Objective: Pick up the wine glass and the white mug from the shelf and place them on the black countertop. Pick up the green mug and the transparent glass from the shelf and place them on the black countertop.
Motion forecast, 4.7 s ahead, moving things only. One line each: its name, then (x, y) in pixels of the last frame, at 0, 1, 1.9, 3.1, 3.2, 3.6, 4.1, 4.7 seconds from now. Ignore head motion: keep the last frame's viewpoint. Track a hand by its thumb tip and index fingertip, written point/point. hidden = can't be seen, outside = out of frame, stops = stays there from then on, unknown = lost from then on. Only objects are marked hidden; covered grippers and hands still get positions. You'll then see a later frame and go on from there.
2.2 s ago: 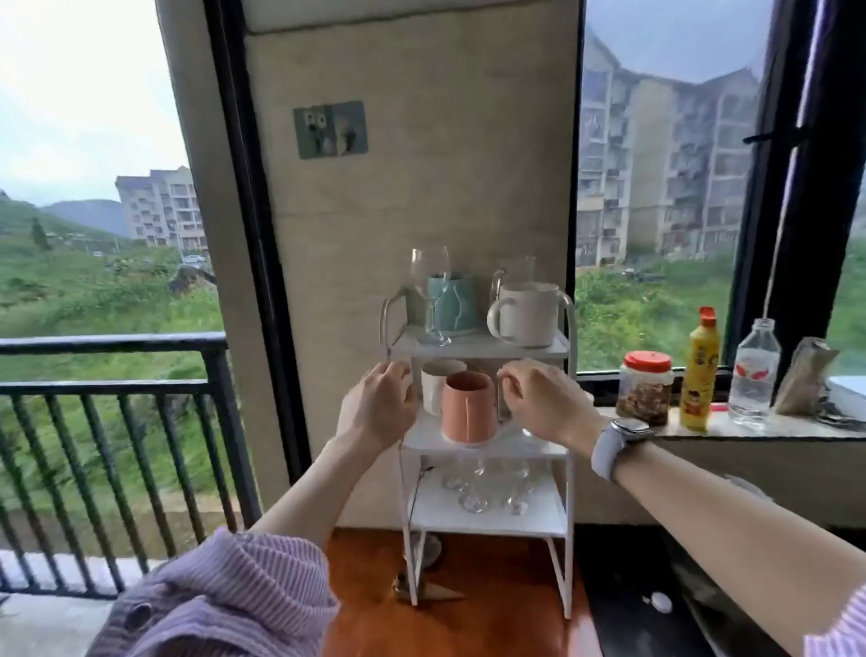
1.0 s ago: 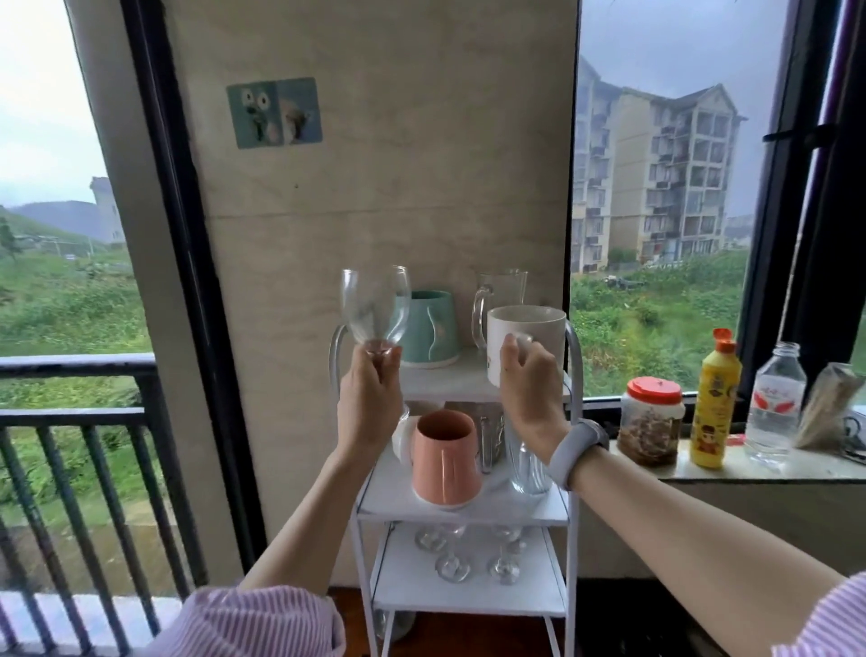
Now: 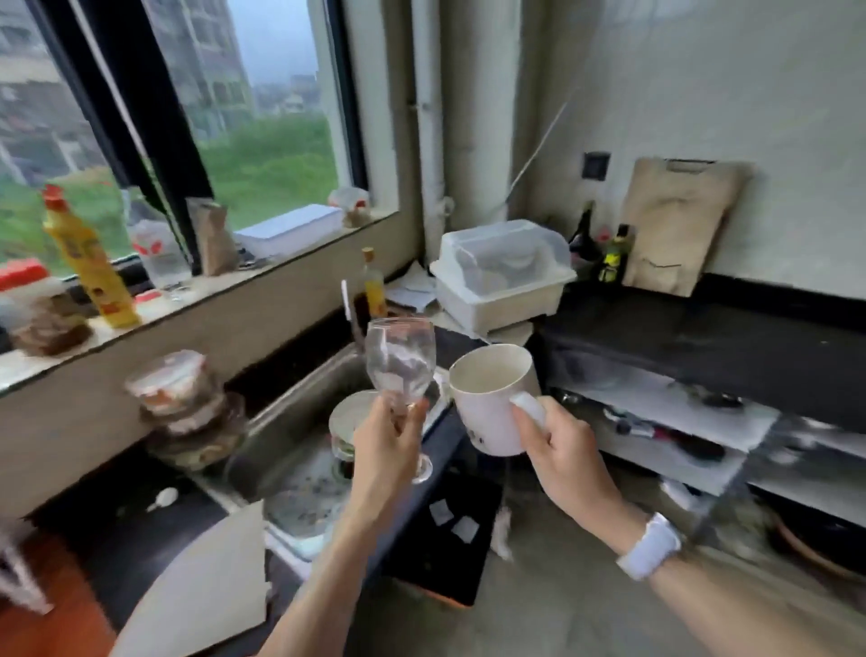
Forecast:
large wine glass: (402, 373) (797, 267) (804, 283) (799, 292) stops
white mug with small print: (495, 398) (865, 307) (849, 299) (838, 307) stops
left hand: (414, 401)/(410, 424) (803, 280)/(796, 289) (810, 294)/(806, 295) (797, 299)/(783, 295) (793, 297)/(780, 291) (720, 276)/(710, 267) (539, 355)/(520, 348) outside
right hand: (509, 406)/(529, 436) outside (855, 298)/(856, 306) (849, 305)/(862, 302) (854, 300)/(865, 294) (751, 279)/(745, 273) (566, 323)/(547, 317) (228, 535)/(182, 542)

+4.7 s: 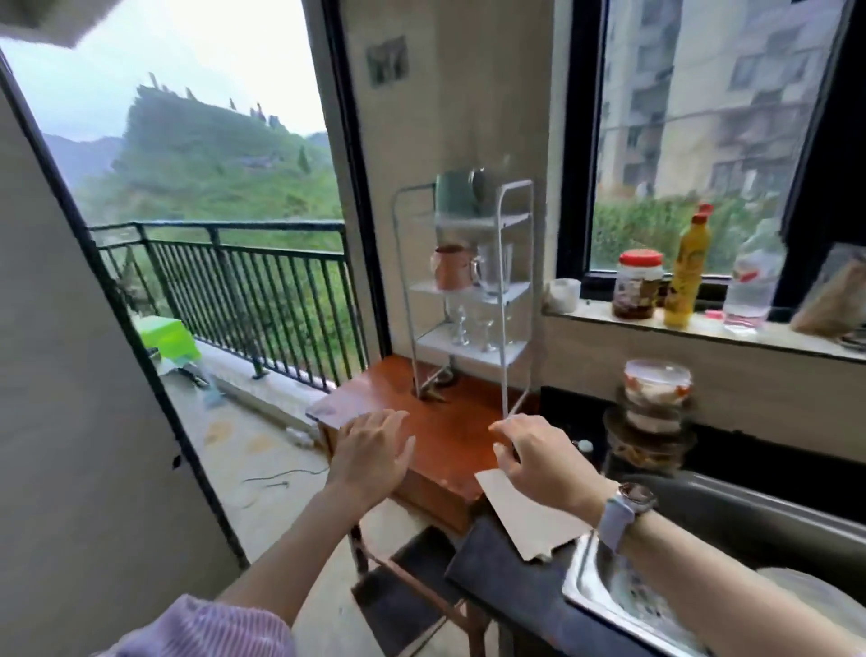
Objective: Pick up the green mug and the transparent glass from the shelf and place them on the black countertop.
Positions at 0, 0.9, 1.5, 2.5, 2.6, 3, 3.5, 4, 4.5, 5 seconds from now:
green mug: (459, 194) (459, 194) (453, 193) (475, 210) (513, 251) outside hidden hidden hidden hidden
tall clear glass mug: (495, 194) (495, 194) (498, 176) (548, 244) (597, 300) outside hidden hidden hidden hidden
left hand: (414, 439)/(410, 415) (430, 192)/(431, 191) (455, 183)/(459, 196) (452, 208)/(458, 225) (492, 257)/(492, 272) (788, 627)/(760, 653) unknown
right hand: (498, 446)/(493, 427) (462, 186)/(466, 188) (470, 170)/(465, 179) (521, 226)/(514, 241) (573, 288)/(554, 303) outside unknown

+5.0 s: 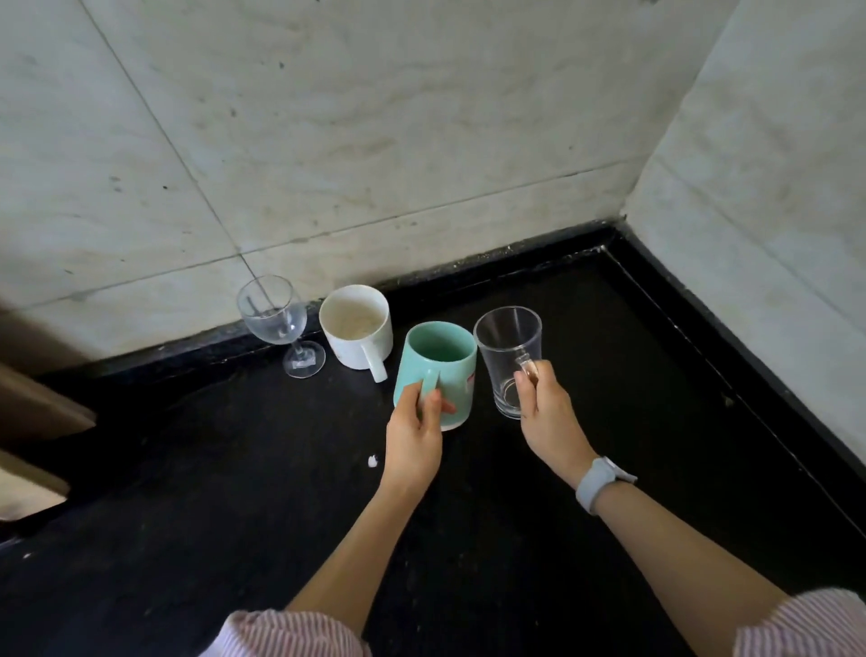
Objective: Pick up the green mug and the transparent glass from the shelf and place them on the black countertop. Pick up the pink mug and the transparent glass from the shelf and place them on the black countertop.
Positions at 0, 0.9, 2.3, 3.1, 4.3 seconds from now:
green mug: (437, 373) (424, 310) hidden hidden hidden
tall clear glass mug: (510, 358) (486, 295) hidden hidden hidden
left hand: (434, 390)/(448, 402) (437, 343)/(438, 342) unknown
right hand: (515, 374)/(513, 383) (497, 312)/(499, 324) unknown

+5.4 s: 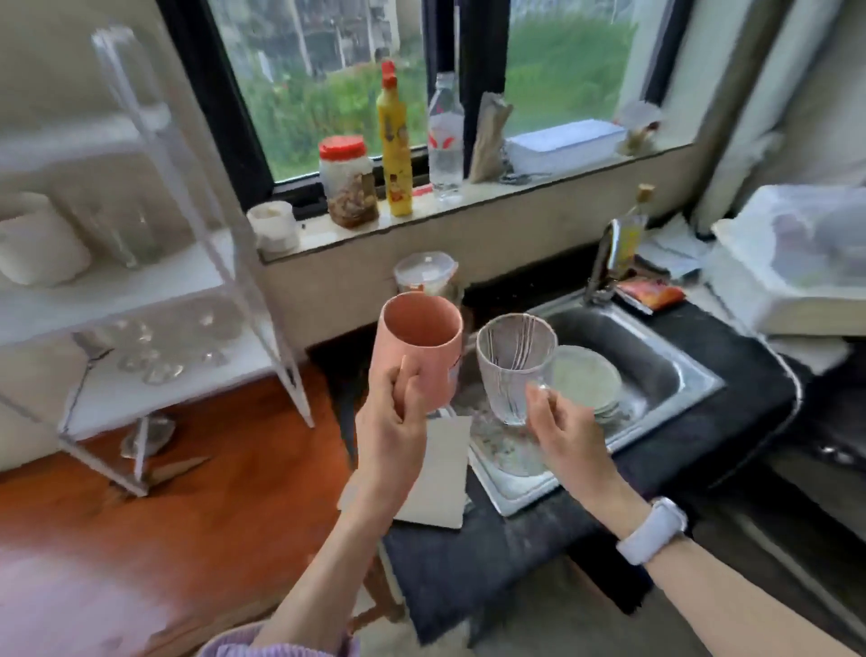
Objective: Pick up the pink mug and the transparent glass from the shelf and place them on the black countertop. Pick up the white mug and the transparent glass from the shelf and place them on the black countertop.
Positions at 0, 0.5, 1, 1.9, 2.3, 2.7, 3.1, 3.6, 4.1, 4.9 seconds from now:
pink mug: (418, 348) outside outside outside outside outside outside stops
ribbed clear glass mug: (516, 366) outside outside outside outside outside outside stops
left hand: (420, 373)/(424, 374) outside outside outside outside outside outside outside outside outside
right hand: (533, 387)/(547, 429) outside outside outside outside outside outside outside outside (230, 464)/(209, 455)

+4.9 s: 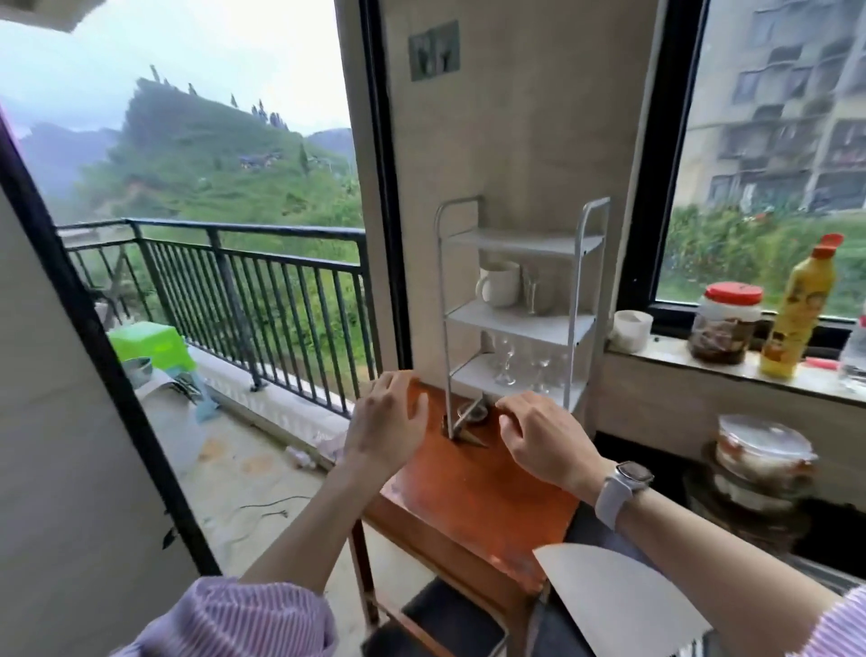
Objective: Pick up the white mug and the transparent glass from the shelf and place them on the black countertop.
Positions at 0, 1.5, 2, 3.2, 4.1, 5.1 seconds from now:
plain white mug: (499, 283) (483, 284) (479, 313) hidden hidden hidden
patterned clear glass mug: (539, 291) (515, 281) (517, 327) hidden hidden hidden
left hand: (421, 394)/(417, 375) (482, 287)/(483, 303) (473, 326)/(468, 347) unknown
right hand: (504, 416)/(499, 409) (513, 290)/(515, 300) (521, 350)/(520, 367) unknown

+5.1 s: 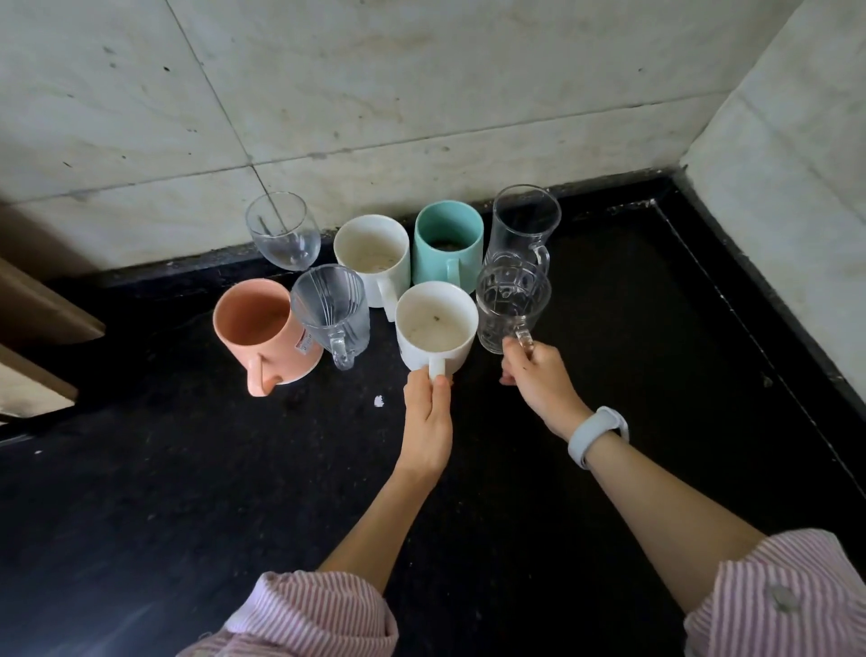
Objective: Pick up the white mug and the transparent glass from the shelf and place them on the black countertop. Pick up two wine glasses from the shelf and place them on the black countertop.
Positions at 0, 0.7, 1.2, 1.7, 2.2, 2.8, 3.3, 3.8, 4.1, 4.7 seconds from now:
left hand: (440, 373)/(450, 380) (416, 398)/(402, 369) outside unknown
right hand: (503, 337)/(508, 365) (505, 366)/(525, 324) outside unknown

